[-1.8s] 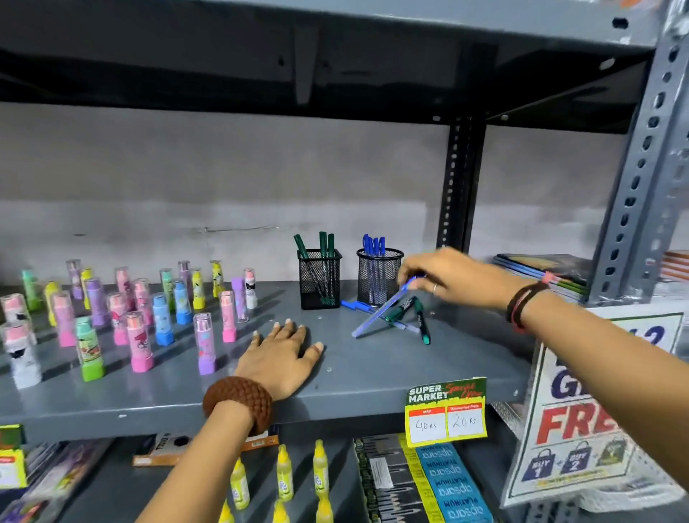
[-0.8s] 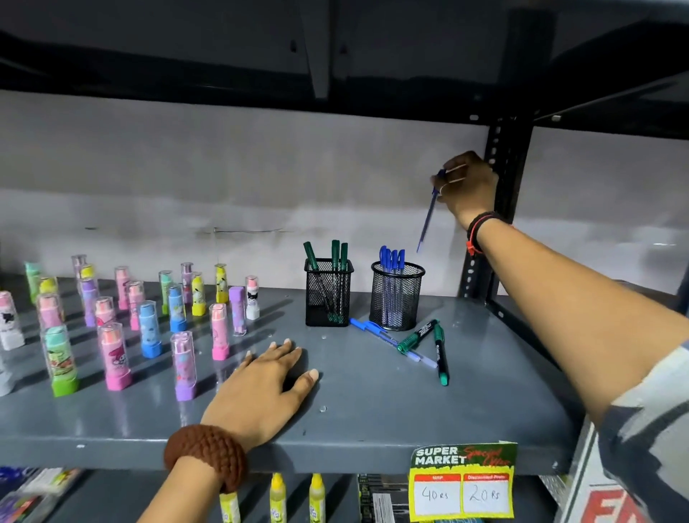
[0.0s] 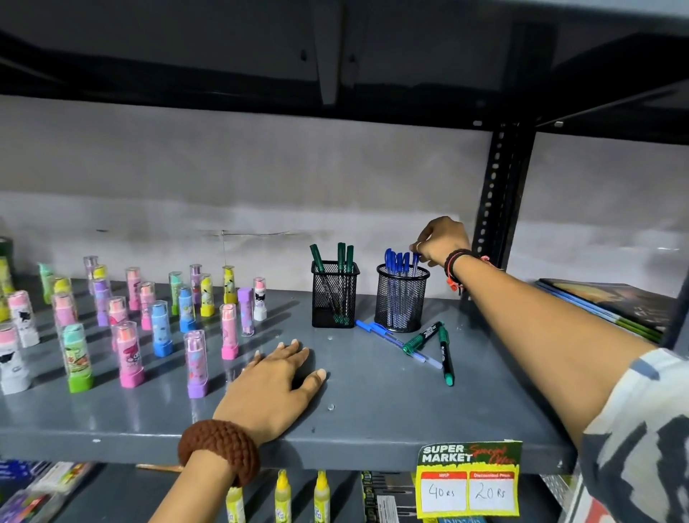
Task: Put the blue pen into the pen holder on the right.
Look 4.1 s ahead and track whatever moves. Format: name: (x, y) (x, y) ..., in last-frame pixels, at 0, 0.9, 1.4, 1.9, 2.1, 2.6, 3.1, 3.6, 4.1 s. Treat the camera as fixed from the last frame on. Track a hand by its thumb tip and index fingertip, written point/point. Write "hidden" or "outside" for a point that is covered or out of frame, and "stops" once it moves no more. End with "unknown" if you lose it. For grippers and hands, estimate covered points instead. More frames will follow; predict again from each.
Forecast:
blue ballpoint pen: (398, 342) (398, 342) (394, 339) (424, 235) (437, 212) (415, 281) hidden hidden hidden
blue ballpoint pen: (399, 345) (399, 345) (399, 345) (399, 345) (399, 345) (399, 345) (399, 345) (389, 345) (399, 262)
right hand: (410, 250)/(418, 249) (396, 313)/(390, 311) (378, 339)/(388, 319) (423, 218)/(428, 195) (442, 202)/(446, 178) (416, 254)/(419, 246) (396, 240)/(399, 241) (363, 335)/(389, 334) (392, 247)/(396, 249)

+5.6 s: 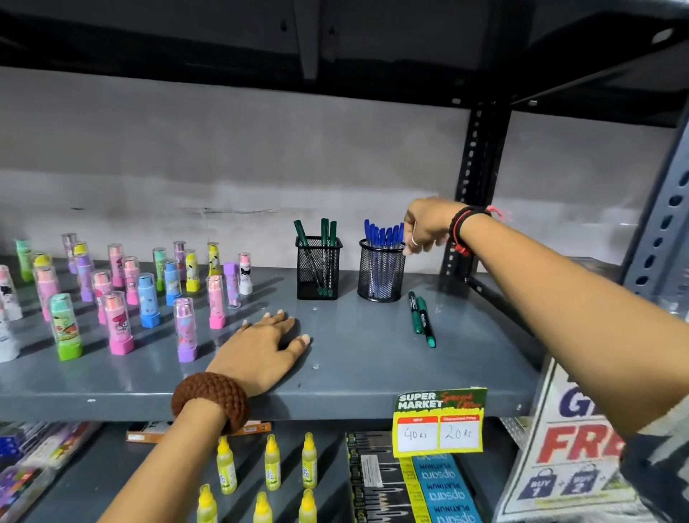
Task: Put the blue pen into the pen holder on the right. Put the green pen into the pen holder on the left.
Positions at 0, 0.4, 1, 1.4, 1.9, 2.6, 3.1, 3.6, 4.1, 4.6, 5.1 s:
green and black pen: (426, 321) (426, 324) (428, 261) (365, 188) (321, 224) (324, 256) hidden hidden hidden hidden hidden
green and black pen: (415, 313) (415, 313) (415, 313) (415, 313) (415, 313) (415, 313) (415, 313) (429, 312) (391, 195) (329, 202) (321, 250)
right hand: (411, 253)/(415, 249) (406, 311)/(439, 316) (407, 250)/(431, 254) (362, 179)/(381, 163) (315, 222)/(319, 190) (338, 212)/(345, 207) (417, 297)/(438, 302) (419, 311)/(444, 320) (382, 189)/(401, 183) (323, 195)/(346, 163) (310, 235)/(328, 216)

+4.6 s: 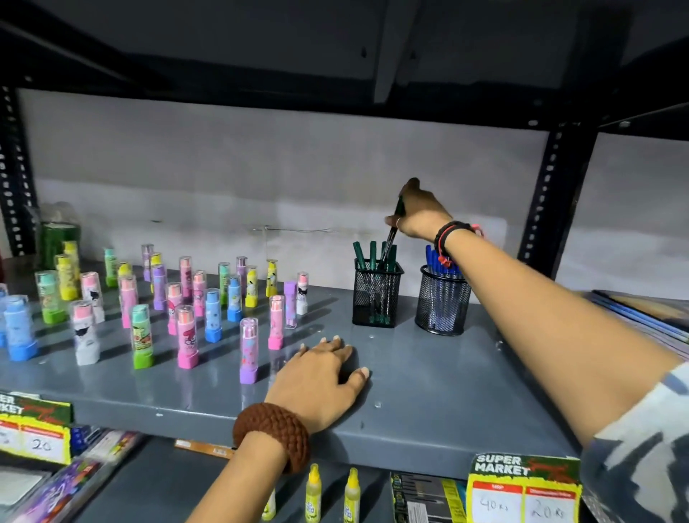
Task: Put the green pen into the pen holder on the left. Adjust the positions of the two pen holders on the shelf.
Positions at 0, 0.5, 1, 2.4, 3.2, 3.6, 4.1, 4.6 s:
green and black pen: (394, 226) (382, 275) hidden hidden hidden hidden hidden hidden
square black mesh pen holder: (377, 294) (377, 294) (377, 294) (377, 294) (378, 297) (398, 326) (415, 371) (412, 366)
round black mesh pen holder: (444, 302) (444, 302) (444, 302) (444, 302) (446, 303) (466, 337) (503, 382) (506, 380)
left hand: (368, 365)/(353, 333) (370, 365)/(355, 333) (361, 295)/(343, 263) (383, 252)/(370, 242) (389, 293)/(351, 255) (405, 319)/(377, 273) (428, 377)/(411, 328) (427, 373)/(398, 310)
right hand: (387, 218)/(411, 186) (370, 258)/(388, 239) (454, 216)/(475, 212) (456, 220)/(465, 241) (428, 295)/(451, 284) (446, 333)/(469, 304) (486, 384)/(509, 332) (490, 382)/(510, 328)

